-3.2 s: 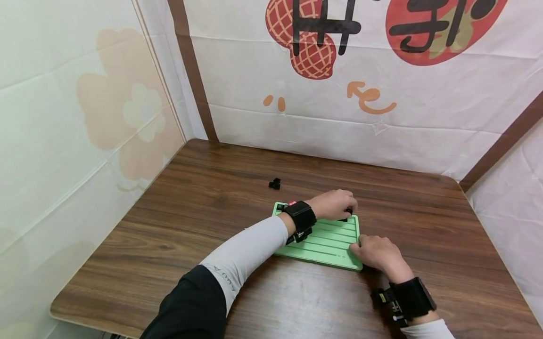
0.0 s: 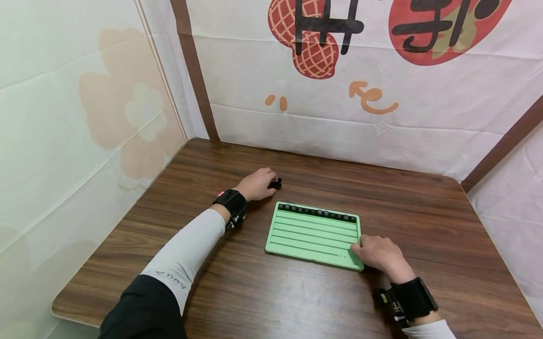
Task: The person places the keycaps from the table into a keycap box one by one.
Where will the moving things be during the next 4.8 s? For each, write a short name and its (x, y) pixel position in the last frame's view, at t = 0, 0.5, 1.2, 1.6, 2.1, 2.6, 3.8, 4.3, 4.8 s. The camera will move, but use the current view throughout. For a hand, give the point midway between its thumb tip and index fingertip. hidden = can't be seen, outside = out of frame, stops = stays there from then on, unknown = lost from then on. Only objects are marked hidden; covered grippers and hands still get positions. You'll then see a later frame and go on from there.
black keycap: (272, 185) (269, 186) (270, 192) (272, 196) (274, 200) (276, 200) (276, 209) stops
left hand: (265, 186) (261, 188) (264, 196) (263, 199) (266, 202) (269, 204) (272, 216) stops

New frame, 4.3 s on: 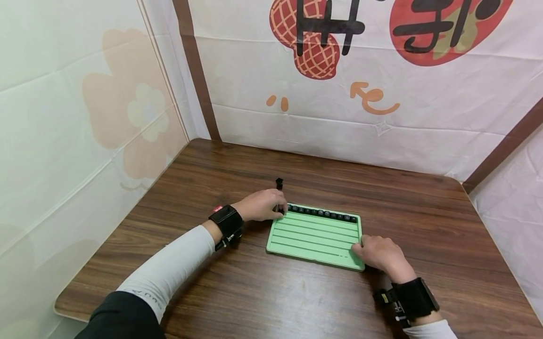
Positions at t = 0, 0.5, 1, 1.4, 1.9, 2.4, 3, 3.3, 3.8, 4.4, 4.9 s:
black keycap: (279, 181) (279, 181) (279, 181) (279, 181) (280, 180) (280, 180) (278, 181) (277, 183) (281, 186) (286, 189) (284, 205)
left hand: (273, 216) (273, 215) (270, 198) (265, 183) (270, 181) (271, 184) (270, 184) (269, 184) (274, 187) (278, 192) (278, 210)

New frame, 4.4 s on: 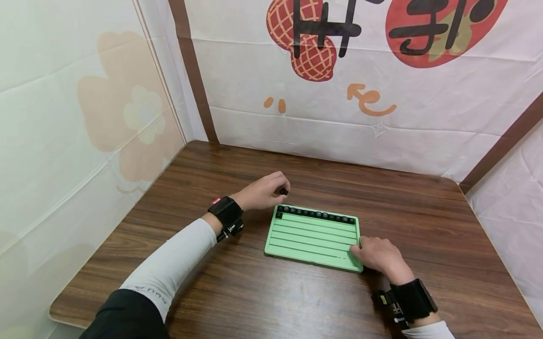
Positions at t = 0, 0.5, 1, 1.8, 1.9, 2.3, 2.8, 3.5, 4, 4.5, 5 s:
black keycap: (283, 191) (282, 207) (283, 209) (284, 213) (284, 213) (283, 212) (285, 216) stops
left hand: (276, 194) (275, 212) (277, 213) (277, 217) (277, 217) (277, 214) (269, 191) (275, 187) (275, 191) stops

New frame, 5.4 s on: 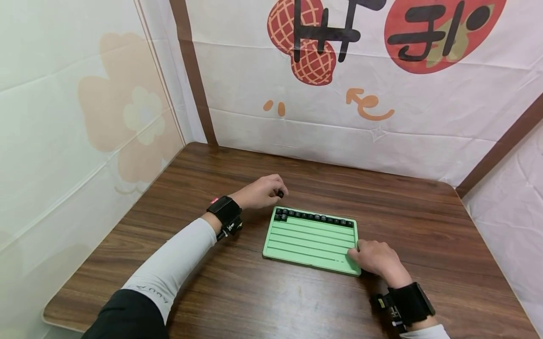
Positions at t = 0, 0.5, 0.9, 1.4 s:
black keycap: (280, 194) (285, 198) (291, 210) (288, 215)
left hand: (273, 197) (279, 202) (283, 214) (280, 219)

